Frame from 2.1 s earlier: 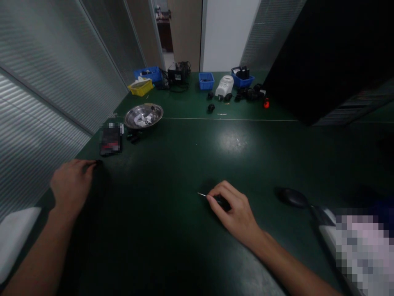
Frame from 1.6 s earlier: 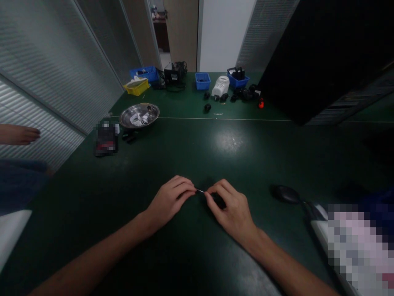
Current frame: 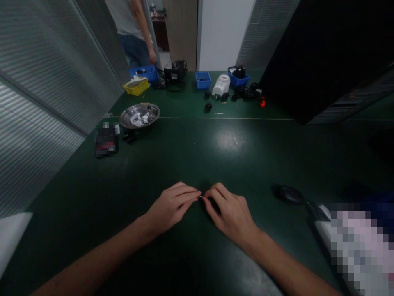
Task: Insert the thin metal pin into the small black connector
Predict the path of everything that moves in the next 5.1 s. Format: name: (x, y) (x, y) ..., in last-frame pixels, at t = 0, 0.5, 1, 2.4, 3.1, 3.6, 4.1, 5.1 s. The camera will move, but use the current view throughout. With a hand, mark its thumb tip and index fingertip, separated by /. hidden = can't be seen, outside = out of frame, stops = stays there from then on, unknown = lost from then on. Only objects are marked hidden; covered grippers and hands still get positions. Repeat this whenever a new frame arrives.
thin metal pin tool with black handle: (212, 202) (211, 204) (212, 201) (218, 201) (217, 202) (217, 202) (218, 203) (221, 197)
small black connector housing: (197, 198) (189, 196) (193, 196) (67, 171) (63, 171) (67, 172) (104, 179) (199, 197)
left hand: (194, 201)/(205, 195) (195, 195)/(197, 196) (189, 187)/(196, 184) (71, 172)/(66, 169) (68, 170)/(67, 168) (67, 174)/(69, 169) unknown
right hand: (206, 199)/(205, 200) (204, 201)/(203, 201) (207, 199)/(206, 200) (212, 199)/(209, 198) (212, 200)/(208, 199) (211, 200)/(208, 200) (211, 201)/(209, 200) (215, 193)/(213, 194)

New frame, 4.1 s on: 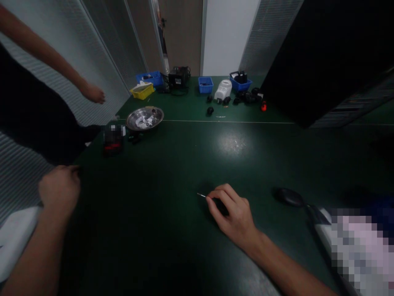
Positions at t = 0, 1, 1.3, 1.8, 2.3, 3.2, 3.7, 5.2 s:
small black connector housing: (110, 177) (199, 196) (190, 197) (189, 198) (188, 198) (189, 200) (188, 197) (80, 167)
right hand: (210, 200)/(208, 199) (214, 193)/(212, 194) (211, 195)/(211, 198) (208, 199)/(208, 201) (207, 199)/(207, 200) (205, 201)/(205, 202) (204, 202)/(204, 202) (208, 198)/(208, 199)

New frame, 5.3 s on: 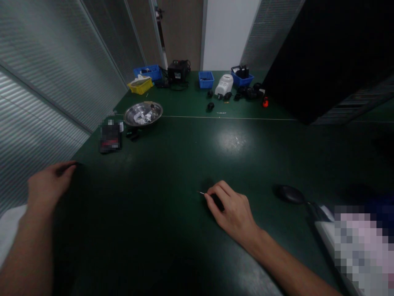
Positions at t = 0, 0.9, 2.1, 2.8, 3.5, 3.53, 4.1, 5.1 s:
small black connector housing: (70, 166) (71, 168) (191, 198) (188, 199) (190, 200) (190, 200) (193, 199) (144, 164)
left hand: (76, 165)/(74, 165) (75, 169)/(71, 167) (192, 200)/(198, 194) (193, 202)/(199, 197) (197, 203)/(201, 199) (196, 202)/(200, 198) (189, 191)/(198, 186) (143, 170)/(147, 161)
right hand: (209, 195)/(208, 197) (209, 196)/(208, 197) (210, 199)/(210, 201) (205, 202)/(205, 203) (203, 203)/(203, 202) (204, 203)/(203, 202) (205, 203)/(204, 203) (210, 202)/(209, 202)

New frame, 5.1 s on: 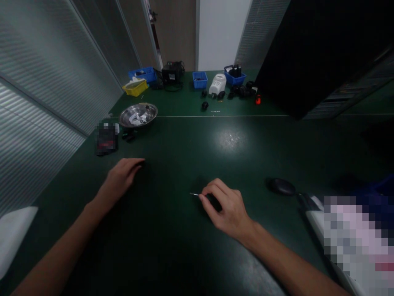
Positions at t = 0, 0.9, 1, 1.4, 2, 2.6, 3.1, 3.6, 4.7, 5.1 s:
small black connector housing: (140, 164) (72, 167) (71, 167) (71, 167) (74, 166) (78, 166) (90, 161) (188, 196) stops
left hand: (139, 170)/(143, 161) (77, 167)/(75, 163) (76, 168)/(74, 164) (77, 168)/(73, 165) (73, 166)/(70, 165) (74, 168)/(73, 164) (90, 163)/(88, 162) (191, 196)/(195, 195) (193, 198)/(197, 194) (193, 198)/(198, 193)

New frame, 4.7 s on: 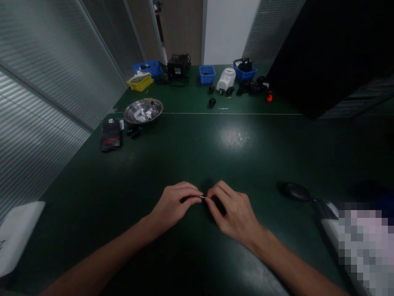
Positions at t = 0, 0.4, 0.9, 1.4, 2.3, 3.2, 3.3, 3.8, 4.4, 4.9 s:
small black connector housing: (193, 197) (192, 197) (196, 196) (196, 199) (81, 162) (78, 163) (78, 164) (83, 162) (190, 188) (193, 192)
left hand: (200, 200)/(205, 196) (200, 200)/(205, 195) (195, 190)/(198, 190) (198, 201)/(204, 192) (91, 160)/(85, 157) (82, 162)/(81, 159) (81, 163)/(81, 159) (83, 163)/(79, 162) (182, 190)/(186, 188) (199, 197)/(205, 188)
right hand: (210, 199)/(209, 199) (211, 199)/(209, 200) (209, 201)/(207, 202) (211, 197)/(210, 198) (214, 193)/(213, 194) (214, 193)/(213, 195) (213, 193)/(213, 195) (214, 194)/(213, 195) (214, 193)/(215, 194) (216, 195)/(216, 197)

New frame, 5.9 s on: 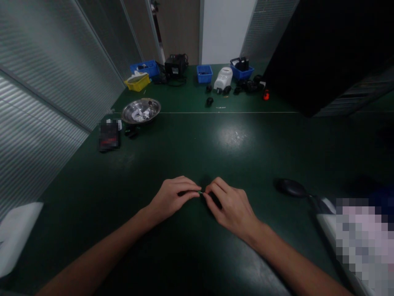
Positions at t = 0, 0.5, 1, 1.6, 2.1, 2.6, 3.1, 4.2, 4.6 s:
small black connector housing: (192, 192) (192, 191) (196, 191) (188, 182) (68, 169) (68, 166) (69, 166) (73, 165) (73, 166)
left hand: (198, 196)/(204, 190) (197, 193)/(201, 187) (192, 182)/(202, 178) (179, 186)/(187, 181) (76, 167)/(73, 163) stops

